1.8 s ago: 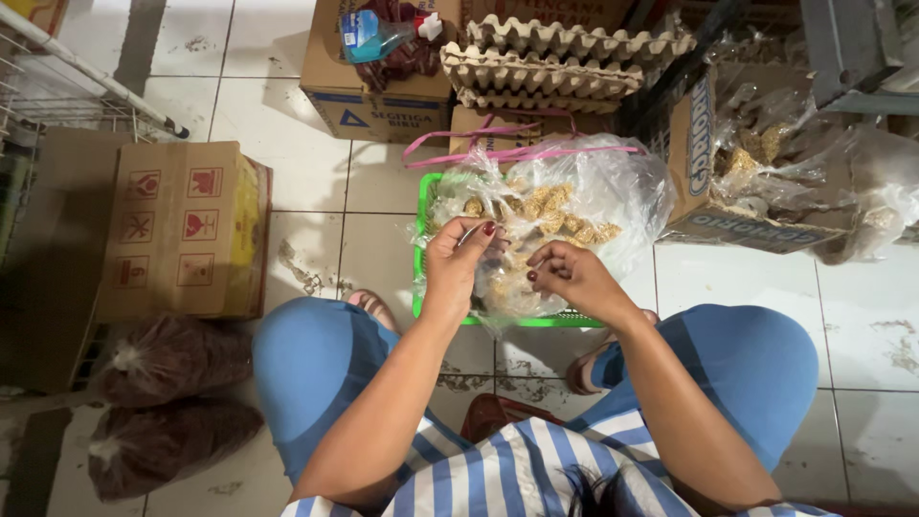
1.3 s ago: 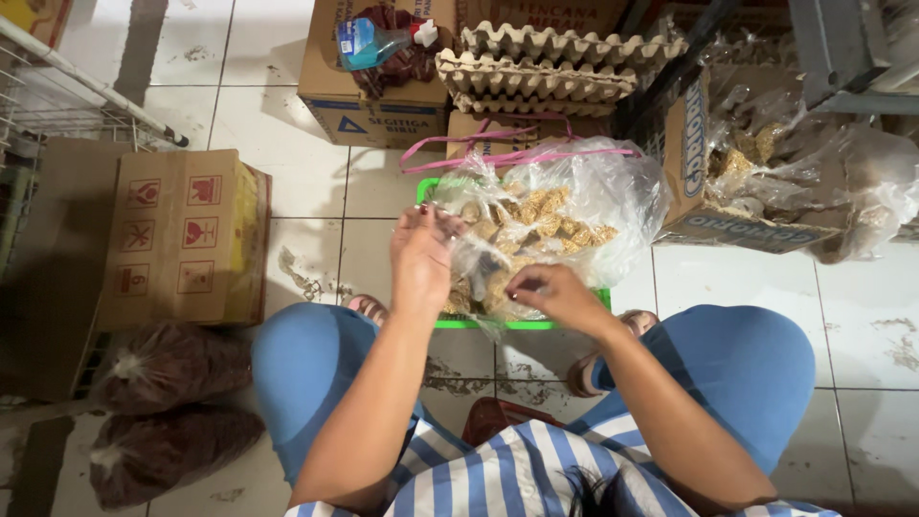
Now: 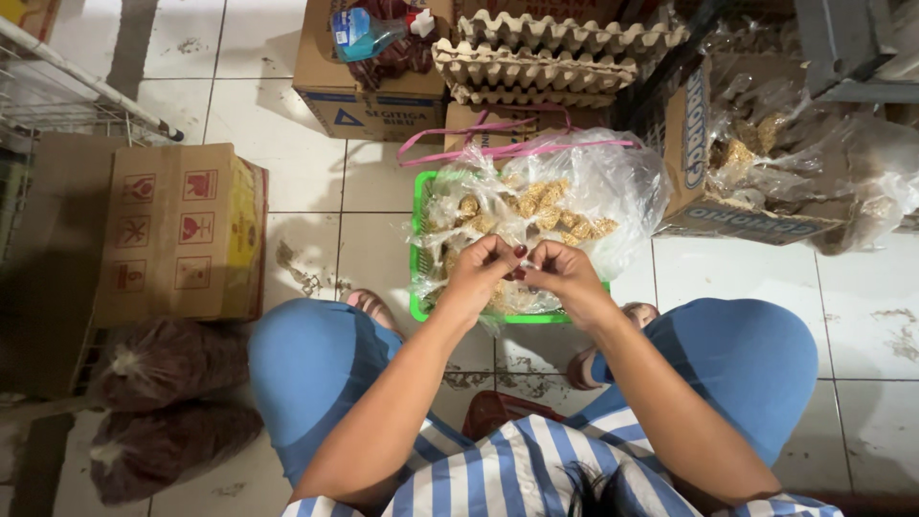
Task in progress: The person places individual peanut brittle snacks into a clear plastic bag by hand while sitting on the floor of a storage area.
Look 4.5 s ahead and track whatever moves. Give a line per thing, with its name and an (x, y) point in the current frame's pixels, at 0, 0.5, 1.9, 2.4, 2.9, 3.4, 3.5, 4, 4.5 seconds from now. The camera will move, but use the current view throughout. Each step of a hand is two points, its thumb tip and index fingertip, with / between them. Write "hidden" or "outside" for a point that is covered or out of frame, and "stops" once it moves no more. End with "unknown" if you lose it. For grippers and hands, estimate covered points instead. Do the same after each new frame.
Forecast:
small clear plastic bag for snacks: (523, 267) (521, 268) (521, 265) (536, 263) (530, 257) (539, 257) (533, 259) (531, 260) (517, 257)
left hand: (519, 252)/(515, 261) (514, 250)/(514, 249) (513, 254)/(510, 249) (534, 275)/(526, 261) (516, 256)/(519, 252) (530, 270)/(525, 261) (523, 258)/(519, 251) (526, 258)/(525, 250) (515, 260)/(502, 251)
right hand: (525, 274)/(538, 272) (527, 269)/(527, 260) (533, 272)/(539, 264) (546, 254)/(542, 241) (541, 256)/(547, 255) (553, 249)/(561, 250) (543, 251)/(556, 255) (540, 263)/(550, 258) (561, 284)/(574, 273)

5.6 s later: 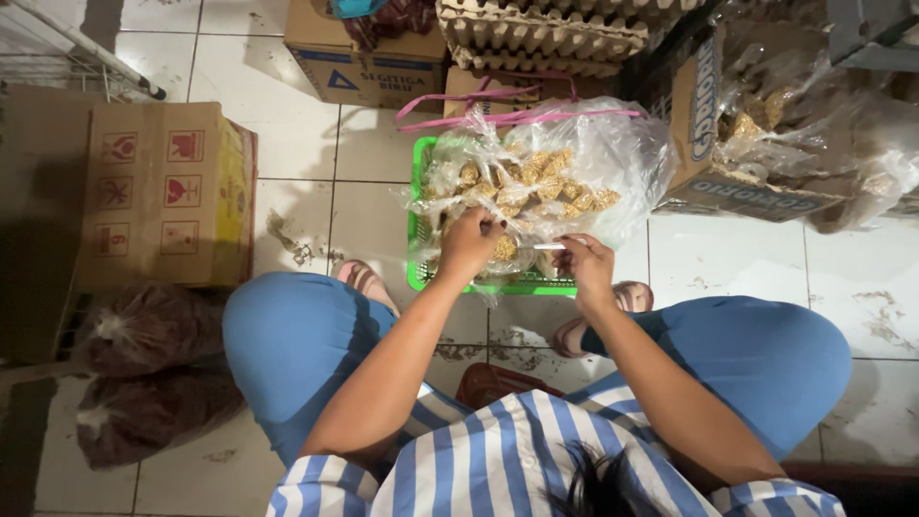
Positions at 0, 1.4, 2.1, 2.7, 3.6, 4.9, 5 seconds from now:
small clear plastic bag for snacks: (501, 227) (487, 214) (493, 216) stops
metal spoon: (537, 247) (564, 243) (555, 218) (513, 233) (555, 252) (518, 216) (506, 222)
left hand: (501, 227)/(491, 225) (488, 202)/(480, 196) (497, 205)/(492, 200) (488, 197)/(485, 188) (487, 198)/(483, 189) (496, 201)/(495, 195) (492, 200)/(490, 193)
right hand: (567, 242)/(562, 240) (617, 240)/(612, 240) (607, 211)/(602, 211) (542, 256)/(539, 254) (586, 247)/(580, 247) (549, 231)/(543, 220) (530, 253)/(528, 250)

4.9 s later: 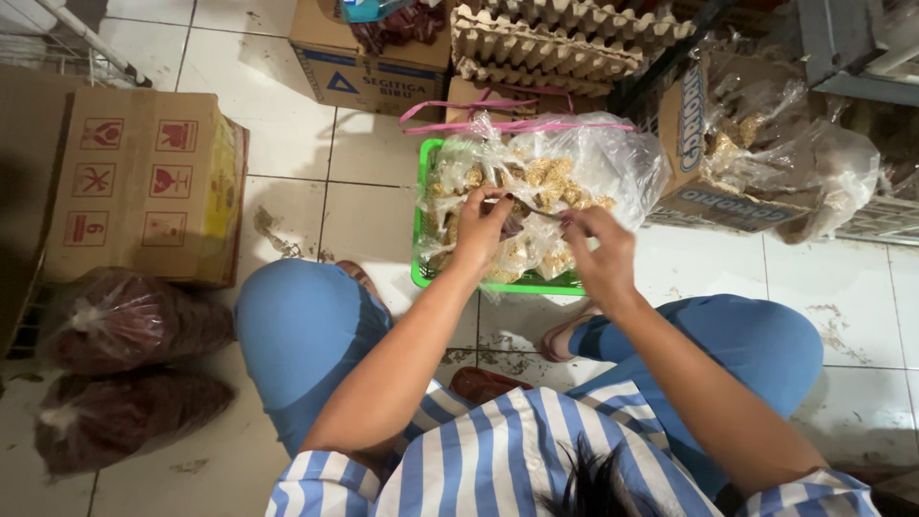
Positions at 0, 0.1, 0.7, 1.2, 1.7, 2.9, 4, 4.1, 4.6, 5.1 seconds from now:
small clear plastic bag for snacks: (510, 217) (509, 216) (506, 215) (510, 215) (513, 219) (502, 210) (568, 225) (577, 225) (574, 226) (549, 242)
metal spoon: (540, 211) (531, 216) (540, 251) (566, 253) (583, 222) (575, 248) hidden hidden hidden hidden
left hand: (510, 201)/(508, 195) (506, 200)/(503, 193) (503, 197)/(501, 190) (507, 199)/(503, 192) (512, 203)/(509, 196) (501, 193)/(498, 187) (560, 243)/(549, 232) (551, 246)/(544, 250) (564, 252)/(560, 250) (543, 264)/(528, 249)
right hand: (569, 226)/(564, 216) (553, 246)/(551, 243) (560, 255)/(557, 248) (612, 249)/(604, 250) (647, 221)/(637, 221) (622, 248)/(617, 245) (619, 189)/(612, 180) (644, 176)/(640, 162) (621, 181)/(622, 172) (576, 254)/(571, 244)

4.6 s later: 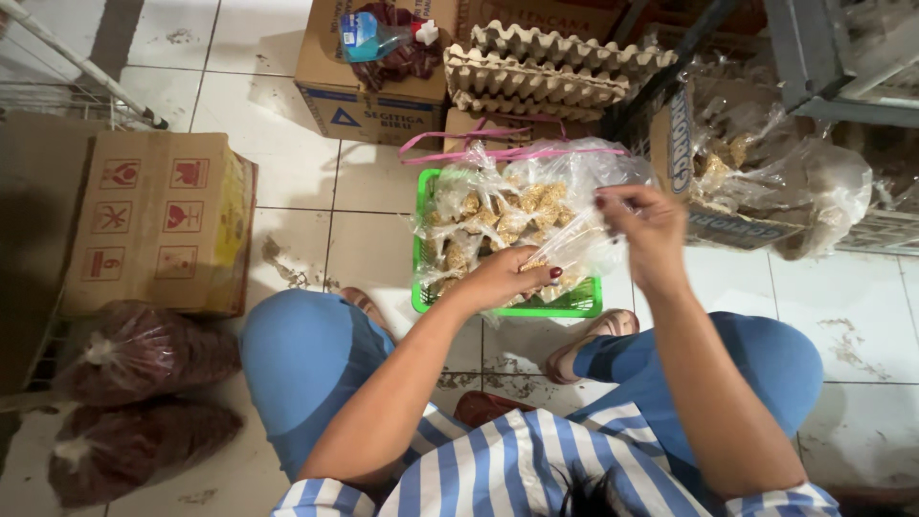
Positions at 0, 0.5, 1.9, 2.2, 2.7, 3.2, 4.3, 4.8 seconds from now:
small clear plastic bag for snacks: (563, 248) (540, 265) (528, 271) (561, 300) (553, 285) (524, 266) (549, 268) (524, 278)
left hand: (555, 275)/(553, 272) (536, 286)/(522, 272) (506, 246)/(517, 235) (538, 293)/(555, 290) (543, 285)/(548, 277) (518, 267)/(522, 250) (534, 268)/(526, 254) (521, 263)/(520, 261)
right hand: (605, 204)/(605, 196) (566, 277)/(561, 267) (539, 279)/(525, 279) (550, 296)/(541, 290) (549, 274)/(541, 267) (541, 271)/(544, 262) (546, 264)/(548, 252) (537, 272)/(539, 266)

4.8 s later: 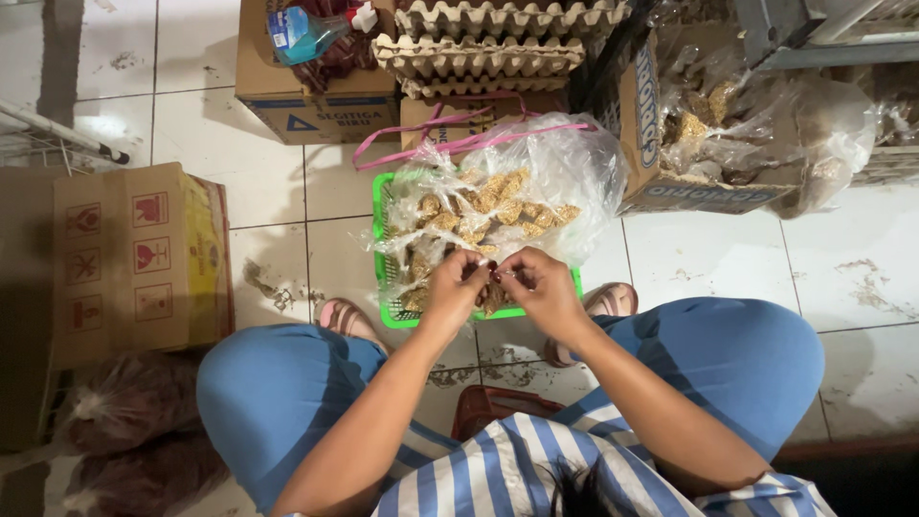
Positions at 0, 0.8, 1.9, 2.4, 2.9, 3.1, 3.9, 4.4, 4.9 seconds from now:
small clear plastic bag for snacks: (491, 286) (499, 280) (505, 278) (497, 281) (508, 272) (509, 276) (496, 270) (460, 303) (424, 250)
left hand: (487, 269)/(486, 266) (495, 281)/(497, 267) (499, 275)/(497, 269) (492, 269)/(489, 266) (501, 270)/(495, 264) (506, 269)/(506, 258) (497, 268)/(487, 265) (434, 236)/(430, 238) (384, 220)/(381, 213)
right hand: (503, 279)/(504, 272) (509, 276)/(505, 263) (514, 269)/(519, 258) (507, 275)/(507, 263) (515, 264)/(520, 257) (518, 265)/(522, 259) (500, 278)/(490, 275) (461, 302)/(454, 311) (506, 222)/(509, 195)

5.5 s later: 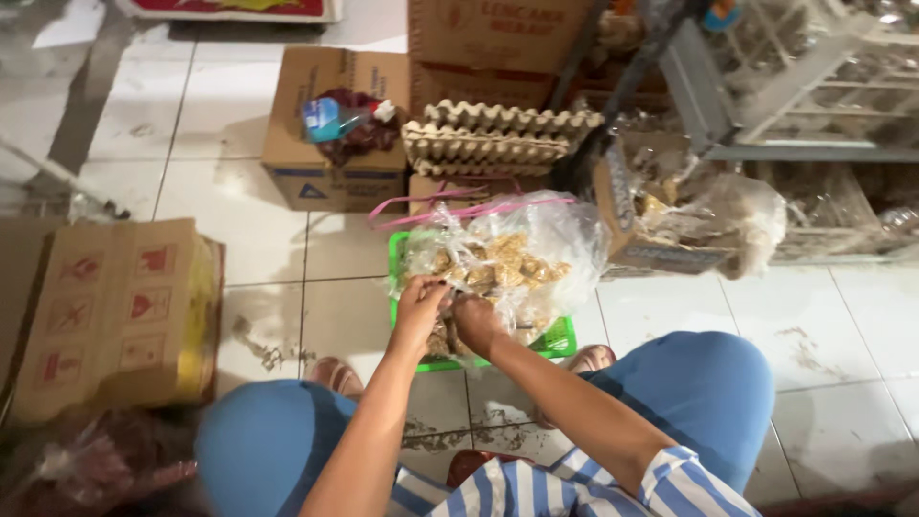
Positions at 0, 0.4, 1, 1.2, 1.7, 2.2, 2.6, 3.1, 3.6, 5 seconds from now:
folded pack of clear plastic bags: hidden (467, 314) (487, 298) (488, 298) (469, 306) (463, 306) (484, 289) (469, 299) (469, 299) hidden
empty clear plastic bag: hidden hidden hidden hidden (504, 281) (499, 280) (515, 278) (498, 275) (501, 270) (487, 295)
left hand: (445, 289)/(442, 285) (472, 331)/(464, 308) (474, 309)/(467, 305) (470, 302)/(464, 296) (461, 279)/(459, 286) (445, 276)/(448, 281) (465, 306)/(457, 307) (432, 303)/(431, 296) (437, 273)/(437, 266) (489, 284)/(490, 307)
right hand: (462, 324)/(455, 314) (475, 312)/(481, 310) (504, 309)/(506, 300) (515, 288)/(521, 291) (550, 267)/(547, 268) (564, 255)/(564, 273) (565, 252)/(554, 254) (554, 252)/(549, 257) (567, 251)/(564, 255) (479, 300)/(470, 299)

